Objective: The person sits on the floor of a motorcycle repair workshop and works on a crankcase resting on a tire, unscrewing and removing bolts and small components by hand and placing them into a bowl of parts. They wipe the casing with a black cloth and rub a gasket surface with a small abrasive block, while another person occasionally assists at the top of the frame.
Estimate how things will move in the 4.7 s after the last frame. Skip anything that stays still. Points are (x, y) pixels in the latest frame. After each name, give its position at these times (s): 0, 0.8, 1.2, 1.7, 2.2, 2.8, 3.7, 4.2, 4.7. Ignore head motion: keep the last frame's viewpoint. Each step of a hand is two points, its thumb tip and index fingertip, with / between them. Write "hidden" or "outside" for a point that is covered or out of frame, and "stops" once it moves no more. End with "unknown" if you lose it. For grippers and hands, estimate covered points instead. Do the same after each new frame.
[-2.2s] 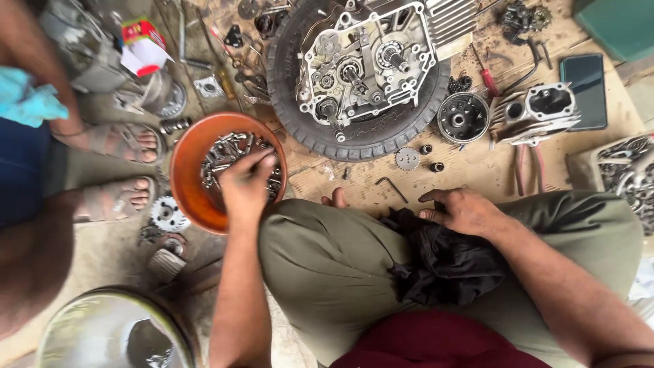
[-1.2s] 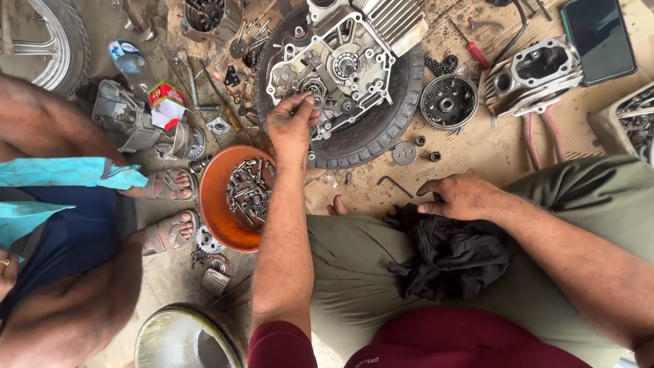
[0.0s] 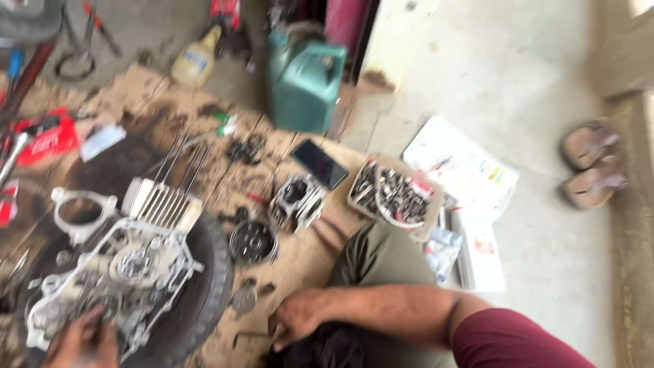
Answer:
black cloth: (325, 349) (325, 349) (325, 349) (325, 349) (325, 349) (325, 349) (325, 349) outside outside
left hand: (111, 318)/(101, 310) (111, 298)/(97, 281) (89, 302)/(81, 287) outside outside outside outside outside (225, 363)/(216, 346)
right hand: (278, 350)/(273, 332) (274, 326)/(268, 308) (264, 325)/(259, 307) (265, 324)/(251, 306) (253, 363)/(215, 324) (252, 331)/(226, 302) (241, 333)/(216, 306) (298, 366)/(275, 351) outside/(220, 355)

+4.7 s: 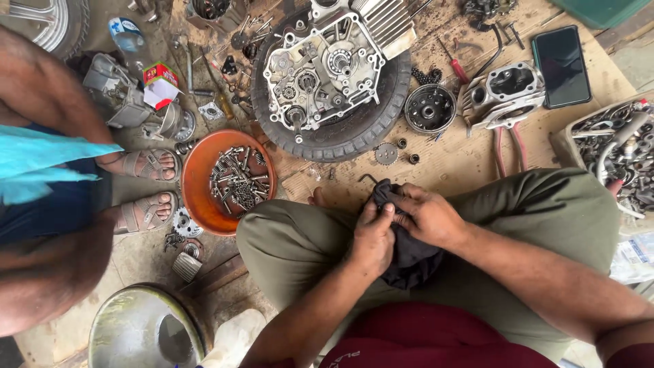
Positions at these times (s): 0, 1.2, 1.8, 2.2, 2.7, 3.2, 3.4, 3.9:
black cloth: (407, 243) (423, 237) (418, 238) (421, 241) (432, 276) (446, 248) (424, 228) (481, 262)
left hand: (386, 204)/(386, 188) (332, 98)/(331, 81) (330, 94)/(332, 80) (328, 96)/(322, 76) (362, 110)/(357, 99) (352, 144)/(342, 126) (395, 149)/(406, 129) (547, 182)/(532, 175)
right hand: (393, 217)/(388, 196) (410, 211)/(414, 204) (410, 214)/(416, 207) (413, 218)/(417, 209) (395, 245)/(393, 232) (423, 214)/(432, 207) (424, 202)/(430, 194) (488, 279)/(493, 246)

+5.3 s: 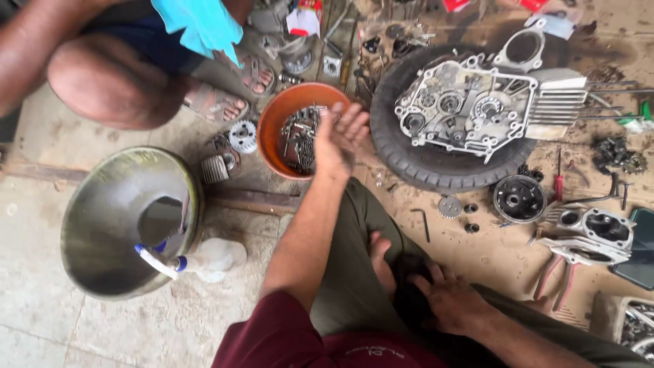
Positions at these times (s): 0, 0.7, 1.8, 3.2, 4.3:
black cloth: (413, 296) (400, 289) (382, 291) (403, 304) (403, 304)
left hand: (325, 110)/(343, 105) (269, 92)/(292, 75) (328, 110)/(350, 99) (386, 130)/(371, 112) (390, 135)/(376, 115)
right hand: (425, 325)/(414, 276) (410, 320)/(393, 289) (390, 319)/(385, 294) (417, 258)/(417, 198) (429, 290)/(430, 256)

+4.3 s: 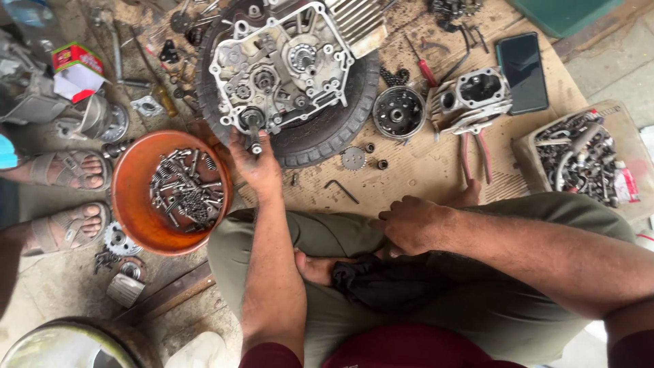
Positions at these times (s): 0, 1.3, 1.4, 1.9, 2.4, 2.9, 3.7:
left hand: (263, 134)/(234, 126) (276, 136)/(249, 122) (274, 138)/(248, 124) (283, 129)/(260, 119) (283, 132)/(259, 119) (280, 125)/(261, 114) (210, 139)/(192, 133)
right hand: (393, 259)/(376, 223) (389, 217)/(378, 190) (388, 217)/(378, 191) (381, 222)/(371, 202) (383, 213)/(388, 208) (418, 113)/(407, 110) (375, 190)/(363, 159)

